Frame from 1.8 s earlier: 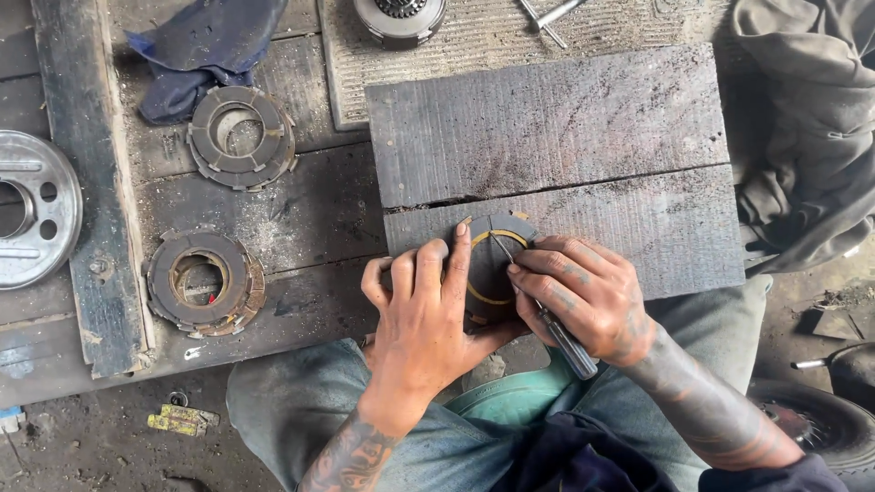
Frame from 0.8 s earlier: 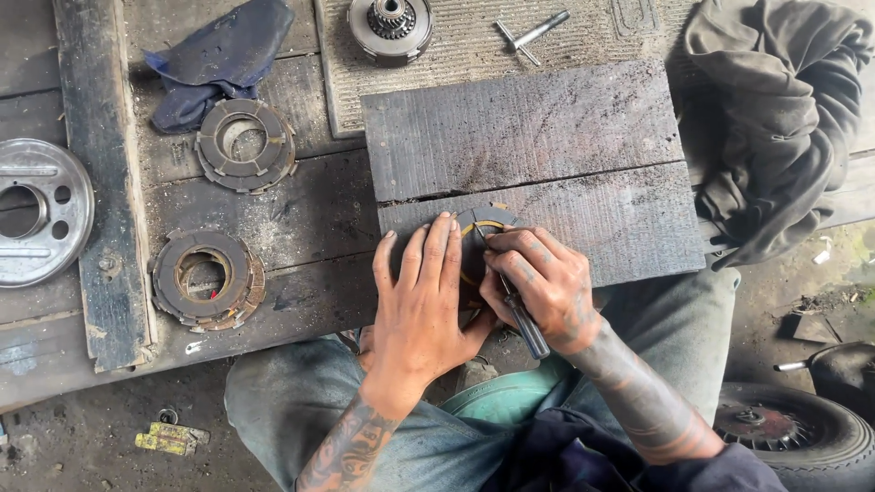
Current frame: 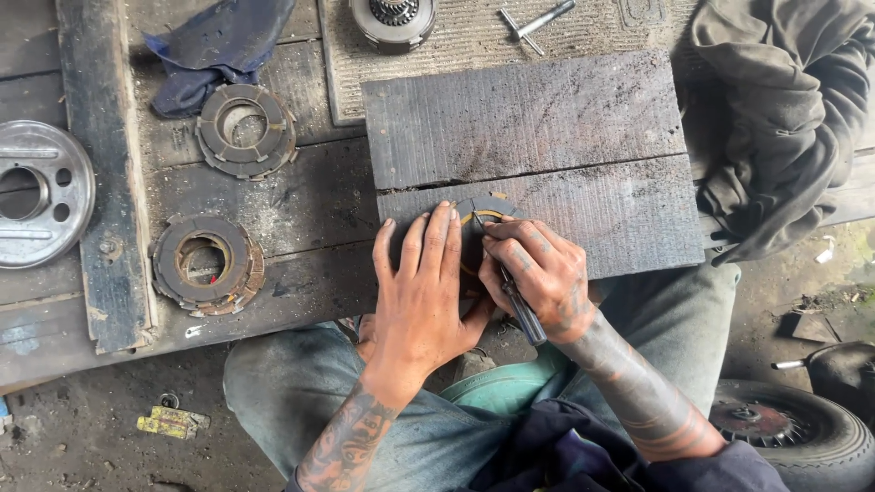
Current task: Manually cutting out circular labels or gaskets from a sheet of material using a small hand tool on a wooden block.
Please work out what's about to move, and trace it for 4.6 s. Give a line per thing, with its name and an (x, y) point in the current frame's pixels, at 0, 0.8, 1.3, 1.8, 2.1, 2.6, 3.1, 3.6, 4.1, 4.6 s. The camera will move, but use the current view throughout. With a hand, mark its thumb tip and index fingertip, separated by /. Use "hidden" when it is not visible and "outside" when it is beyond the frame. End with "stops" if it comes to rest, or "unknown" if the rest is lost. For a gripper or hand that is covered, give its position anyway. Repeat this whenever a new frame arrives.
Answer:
small screwdriver with dark blue handle: (513, 290) (505, 283) (501, 274) (497, 263) (522, 274) (520, 281) (514, 280) (518, 278) stops
right hand: (486, 244)/(490, 248) (484, 236)/(482, 240) (484, 230)/(480, 235) (478, 218)/(474, 220) (494, 234)/(493, 237) stops

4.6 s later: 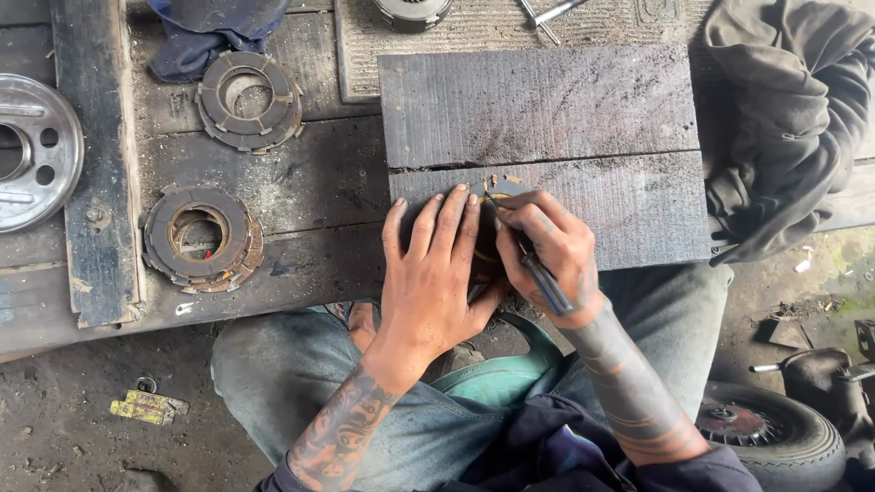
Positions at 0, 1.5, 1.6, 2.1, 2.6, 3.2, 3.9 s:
small screwdriver with dark blue handle: (529, 260) (563, 130) (569, 127) (570, 172) (566, 142) (563, 152) (559, 143)
left hand: (502, 283)/(475, 199) (481, 291)/(476, 208) (478, 289)/(474, 212) (478, 281)/(474, 210) (473, 278)/(456, 221) (489, 273)/(467, 216) (495, 270)/(469, 204)
right hand: (501, 219)/(504, 226) (552, 139)/(525, 179) (562, 132)/(531, 177) (518, 173)/(513, 160) (514, 175)/(511, 170) (511, 181)/(513, 184) (509, 168)/(509, 173)

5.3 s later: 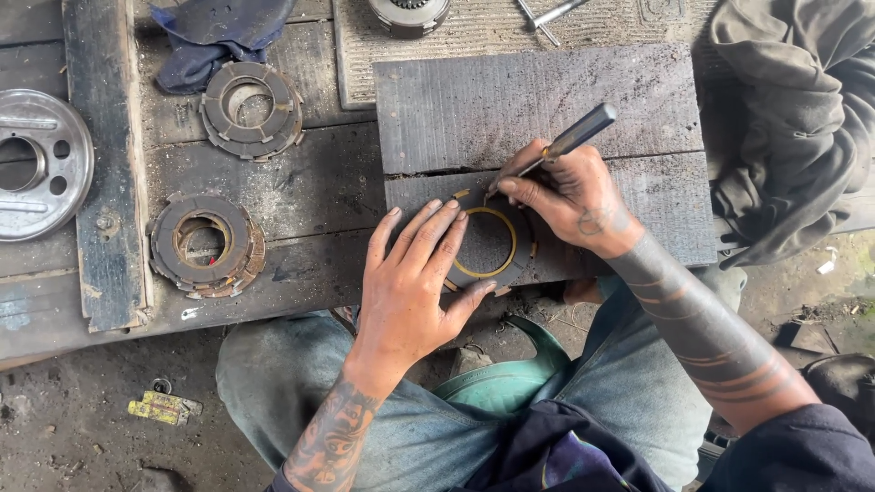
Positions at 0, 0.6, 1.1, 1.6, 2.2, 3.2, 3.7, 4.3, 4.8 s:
small screwdriver with dark blue handle: (552, 150) (552, 145) (549, 149) (550, 152) (554, 148) (566, 130) (554, 151) (581, 117) (582, 116)
left hand: (495, 279)/(468, 214) (497, 279)/(469, 214) (496, 280)/(469, 213) (498, 281)/(470, 214) (496, 281)/(469, 213) (492, 279)/(468, 213) (494, 278)/(470, 212) (486, 276)/(481, 207) (498, 255)/(487, 205)
right hand: (504, 181)/(507, 186) (504, 174)/(504, 177) (506, 184)/(507, 186) (506, 190)/(505, 188) (508, 182)/(505, 182) (515, 166)/(511, 167) (504, 180)/(502, 178) (518, 153)/(513, 146) (523, 154)/(520, 146)

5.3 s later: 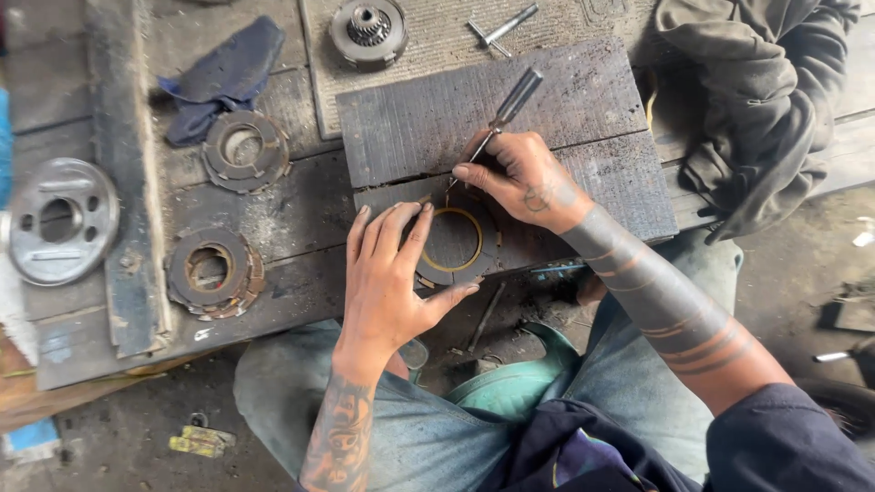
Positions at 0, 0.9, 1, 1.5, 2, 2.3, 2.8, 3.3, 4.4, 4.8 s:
small screwdriver with dark blue handle: (495, 127) (472, 135) (472, 134) (473, 137) (495, 132) (502, 152) (499, 155) (498, 158) (496, 167) (496, 158)
right hand: (461, 163)/(465, 168) (446, 181)/(452, 180) (447, 177)/(452, 178) (448, 181)/(454, 182) (461, 175)/(459, 181) (460, 189)/(457, 185) (462, 193)/(459, 187) (460, 196)/(458, 192) (459, 202)/(455, 199) (457, 192)/(455, 190)

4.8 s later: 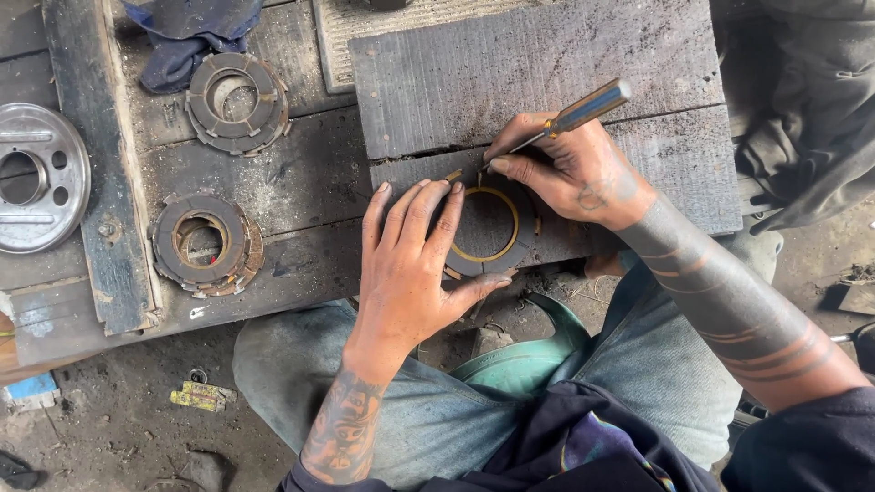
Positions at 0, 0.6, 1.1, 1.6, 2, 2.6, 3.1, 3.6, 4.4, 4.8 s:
small screwdriver with dark blue handle: (554, 127) (552, 132) (550, 129) (553, 142) (550, 135) (544, 138) (544, 127) (553, 118) (582, 89) (590, 99)
left hand: (509, 274)/(457, 189) (507, 274)/(457, 189) (507, 276)/(457, 186) (507, 275)/(455, 187) (507, 277)/(457, 189) (504, 275)/(455, 190) (505, 274)/(456, 189) (505, 274)/(453, 187) (504, 250)/(475, 181) (500, 262)/(474, 185)
right hand: (501, 166)/(499, 164) (500, 172)/(498, 168) (500, 171)/(498, 166) (504, 179)/(500, 174) (499, 172)/(497, 170) (500, 182)/(495, 180) (498, 172)/(495, 168) (497, 150)/(495, 142) (539, 116)/(536, 112) (546, 126)/(545, 121)

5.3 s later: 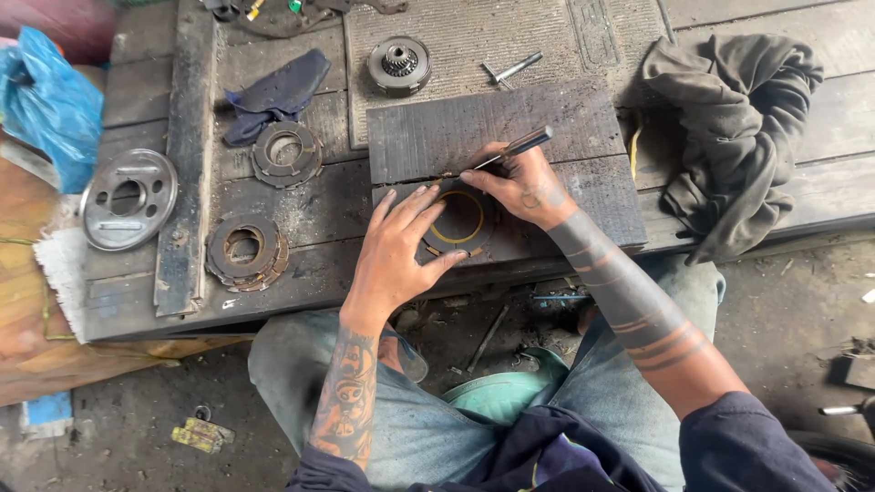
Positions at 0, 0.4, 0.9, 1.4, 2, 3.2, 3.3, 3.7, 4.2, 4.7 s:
small screwdriver with dark blue handle: (505, 152) (489, 143) (494, 160) (500, 168) (497, 171) (486, 149) (485, 147) (501, 142) (494, 152) (491, 153)
left hand: (464, 257)/(443, 204) (448, 253)/(428, 202) (449, 253)/(431, 195) stops
right hand: (469, 175)/(469, 168) (453, 174)/(456, 171) (452, 182)/(457, 176) (456, 188)/(458, 181) (455, 191)/(458, 185) (445, 178)/(458, 179) (446, 175)/(454, 176) (456, 176)/(461, 174) (454, 179)/(457, 174) (447, 181)/(454, 180)

